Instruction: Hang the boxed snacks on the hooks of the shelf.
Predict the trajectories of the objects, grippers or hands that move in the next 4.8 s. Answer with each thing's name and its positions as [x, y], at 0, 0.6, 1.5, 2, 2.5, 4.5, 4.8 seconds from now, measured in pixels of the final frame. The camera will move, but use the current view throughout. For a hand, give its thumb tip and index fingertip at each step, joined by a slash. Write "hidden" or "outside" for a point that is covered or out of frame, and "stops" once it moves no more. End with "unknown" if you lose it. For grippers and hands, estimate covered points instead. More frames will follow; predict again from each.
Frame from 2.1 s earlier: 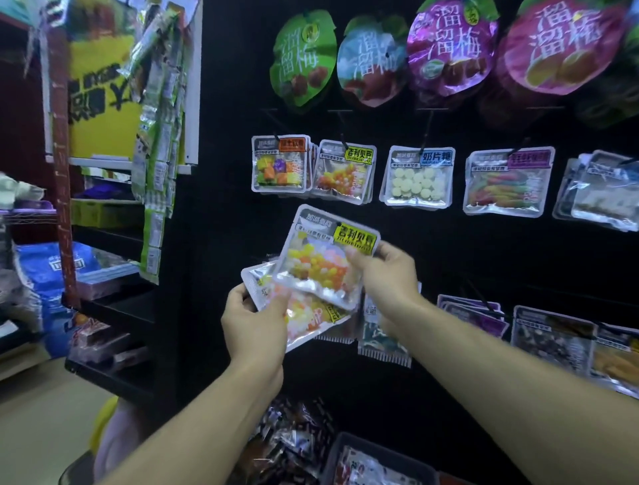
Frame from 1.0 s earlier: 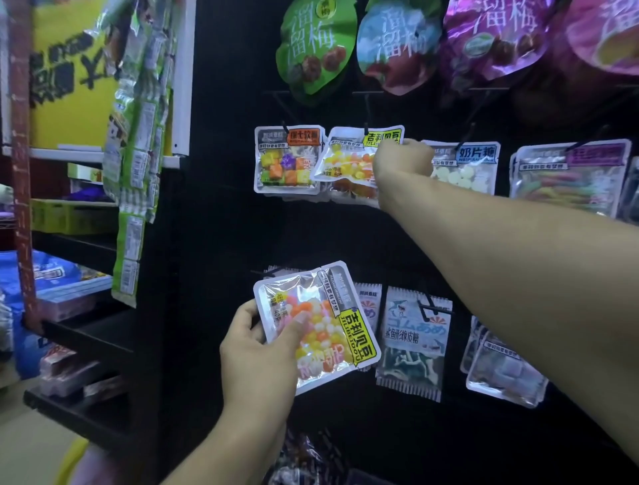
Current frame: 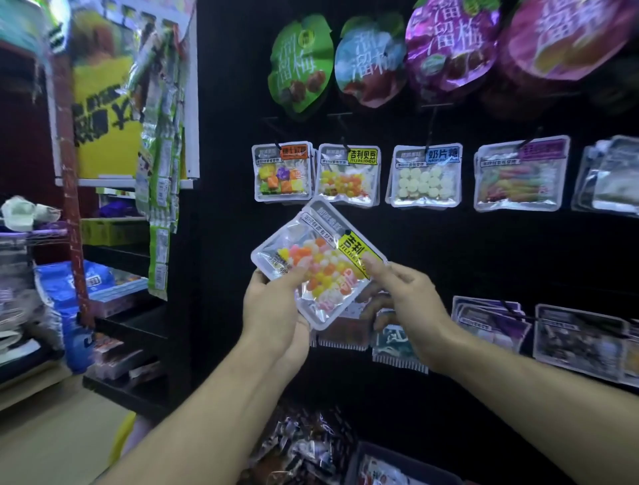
jelly bean packet with yellow label: [318, 262] [358, 237] hidden hidden [362, 209] hidden hidden
left hand: [312, 264]/[306, 248] [339, 268]/[325, 261] unknown
right hand: [364, 257]/[359, 282] [389, 213]/[386, 228] unknown

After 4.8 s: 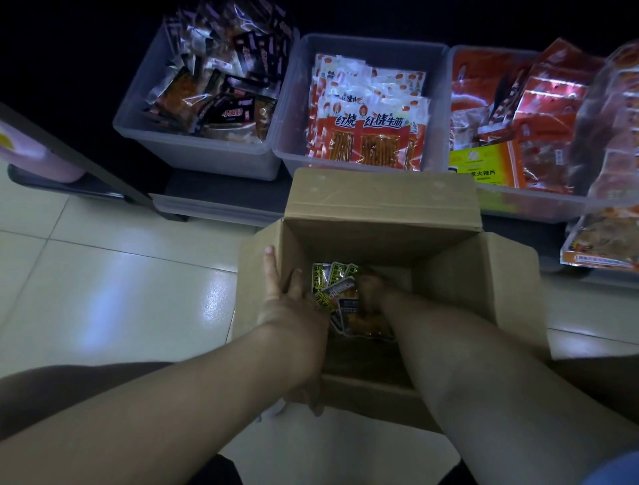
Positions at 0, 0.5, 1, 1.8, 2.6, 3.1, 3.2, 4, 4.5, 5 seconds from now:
orange mango candy packet: [361, 312] [357, 309] [357, 315] [373, 325] [490, 164] [511, 127] [516, 124] [533, 192] [610, 103] outside
pastel candy packet with purple label: hidden hidden hidden hidden [370, 276] [402, 235] [397, 232] [403, 224] [464, 171] [536, 182]
left hand: [314, 386]/[326, 299] [317, 383]/[322, 312] [310, 369]/[313, 322] [319, 373]/[321, 313] [429, 37]/[392, 105] [424, 129]/[423, 4] [423, 104]/[415, 4] [460, 73]/outside [520, 17]/outside [628, 33]/outside
right hand: [356, 316]/[351, 283] [354, 318]/[351, 264] [335, 294]/[342, 288] [362, 308]/[351, 296] [507, 138]/[472, 115] [556, 53]/[532, 32] [564, 42]/outside [568, 113]/[605, 25] outside outside

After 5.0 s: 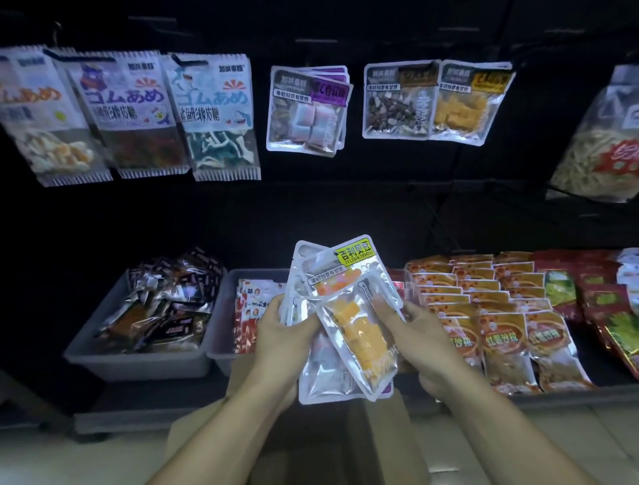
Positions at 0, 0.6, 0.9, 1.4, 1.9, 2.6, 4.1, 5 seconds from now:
orange mango candy packet: [361, 335] [401, 304] [406, 314] [483, 199] [506, 108] [503, 108] [471, 103] [471, 103]
pastel candy packet with purple label: [327, 365] [347, 343] [377, 364] [420, 292] [431, 282] [400, 282] [337, 327] [357, 322]
jelly bean packet with yellow label: [341, 272] [340, 267] [357, 274] [404, 221] [437, 213] [402, 216] [347, 263] [309, 292]
left hand: [335, 311]/[317, 293] [340, 299]/[315, 286] [360, 310]/[339, 296] [412, 250]/[384, 240] [422, 243]/[399, 231] [394, 243]/[369, 233] [338, 292]/[311, 275] [313, 286]/[303, 276]
right hand: [371, 295]/[369, 306] [419, 303]/[416, 296] [417, 316]/[417, 295] [494, 204]/[513, 190] [531, 91]/[546, 90] [527, 106]/[517, 106] [349, 299]/[360, 281] [371, 278]/[359, 294]

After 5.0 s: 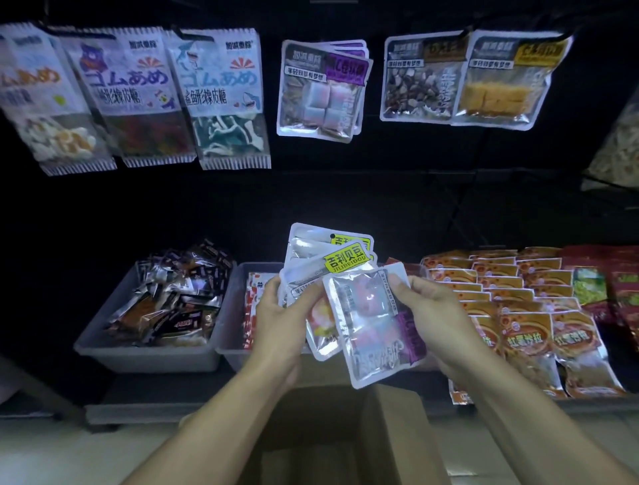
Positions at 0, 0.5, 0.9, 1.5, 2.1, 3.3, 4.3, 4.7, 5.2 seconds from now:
pastel candy packet with purple label: [374, 324] [388, 323] [368, 276] [326, 99] [319, 95] [298, 97] stops
jelly bean packet with yellow label: [321, 290] [334, 322] [316, 299] [307, 289] [293, 283] [343, 257] outside outside outside
jelly bean packet with yellow label: hidden hidden hidden hidden hidden [289, 298] [52, 25] outside outside
left hand: [326, 283]/[315, 272] [355, 310]/[335, 288] [326, 276]/[307, 263] [301, 275]/[281, 266] [286, 266]/[265, 257] [288, 274]/[265, 261] outside outside outside
right hand: [390, 275]/[376, 293] [389, 263]/[403, 257] [397, 267]/[399, 267] [368, 71]/[366, 77] [352, 68]/[360, 73] [353, 287]/[354, 270] outside outside outside

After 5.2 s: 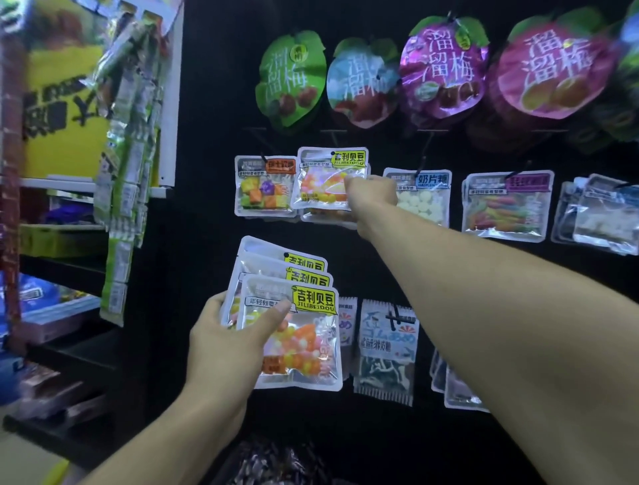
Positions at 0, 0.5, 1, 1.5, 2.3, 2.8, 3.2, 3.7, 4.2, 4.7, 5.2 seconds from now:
jelly bean packet with yellow label: [330, 179] [334, 188] [339, 193] [339, 193] [339, 193] hidden hidden hidden hidden hidden hidden
jelly bean packet with yellow label: [291, 333] [292, 342] [289, 375] [313, 479] [352, 285] [334, 184] [335, 190] [340, 189] stops
jelly bean packet with yellow label: hidden hidden hidden hidden [266, 406] [289, 343] [280, 371] [270, 378] [307, 434] [391, 430] [367, 211]
jelly bean packet with yellow label: hidden hidden hidden hidden hidden hidden hidden hidden hidden [289, 414] [299, 347]
left hand: [288, 302]/[266, 292] [292, 316]/[270, 302] [284, 342]/[264, 331] [292, 417]/[268, 409] [243, 385]/[242, 384] [270, 323]/[273, 322] [261, 350]/[263, 351] [248, 356]/[253, 355] [289, 412]/[273, 402] [272, 432]/[269, 412] [266, 350]/[265, 341]
right hand: [352, 183]/[350, 186] [351, 184]/[356, 190] [353, 200]/[378, 200] [315, 464]/[332, 453] [372, 271]/[369, 274] [352, 178]/[359, 177] [352, 190]/[358, 189] [363, 209]/[378, 200] [322, 446]/[343, 411] [404, 438]/[404, 417] [388, 216]/[394, 206]

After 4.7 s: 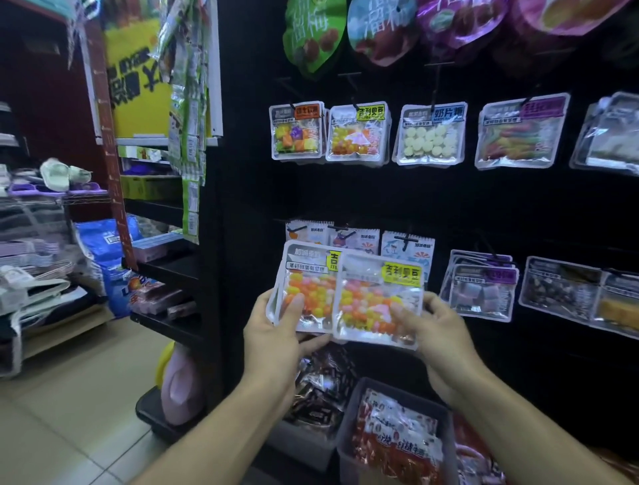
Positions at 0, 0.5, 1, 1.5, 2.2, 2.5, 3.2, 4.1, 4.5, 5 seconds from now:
jelly bean packet with yellow label: [379, 300] [373, 146] [354, 119] [356, 127] [357, 130] [357, 130] [357, 130] hidden hidden hidden
jelly bean packet with yellow label: [310, 287] [316, 247] [310, 241] [311, 261] [313, 251] [331, 243] [376, 225] [353, 121] [351, 124] [356, 132]
jelly bean packet with yellow label: hidden hidden hidden hidden hidden hidden [317, 218] [297, 223] [300, 235] [304, 245]
left hand: [298, 295]/[296, 286] [294, 249]/[293, 242] [288, 240]/[286, 235] [291, 261]/[289, 257] [288, 248]/[289, 244] [301, 239]/[303, 232] [331, 219]/[324, 217] [279, 222]/[279, 218] [284, 235]/[283, 230] [289, 244]/[287, 240]
right hand: [390, 308]/[394, 298] [393, 149]/[398, 140] [368, 119]/[370, 118] [371, 128]/[376, 120] [376, 144]/[393, 143] [379, 185]/[372, 204] [386, 224]/[389, 214] [360, 107]/[374, 117] [357, 113]/[377, 114] [367, 126]/[394, 116]

